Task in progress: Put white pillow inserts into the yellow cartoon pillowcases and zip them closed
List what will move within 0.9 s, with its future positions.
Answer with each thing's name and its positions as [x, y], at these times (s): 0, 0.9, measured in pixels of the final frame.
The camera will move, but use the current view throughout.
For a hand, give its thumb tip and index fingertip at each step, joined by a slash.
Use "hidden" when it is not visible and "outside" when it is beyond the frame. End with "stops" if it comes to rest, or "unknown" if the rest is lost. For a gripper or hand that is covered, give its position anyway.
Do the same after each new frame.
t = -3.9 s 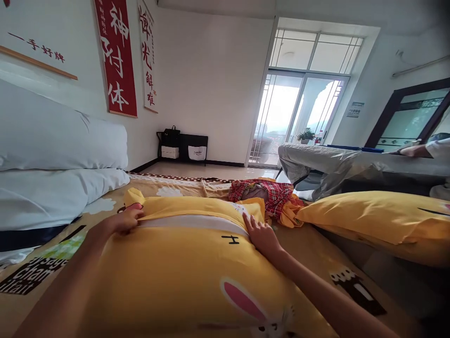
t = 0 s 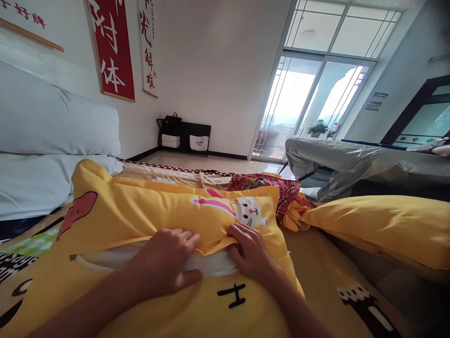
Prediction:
yellow cartoon pillowcase with white insert: [169, 277] [181, 270]
left hand: [199, 272]/[192, 257] [184, 238]/[185, 241]
right hand: [229, 242]/[229, 243] [224, 249]/[220, 249]

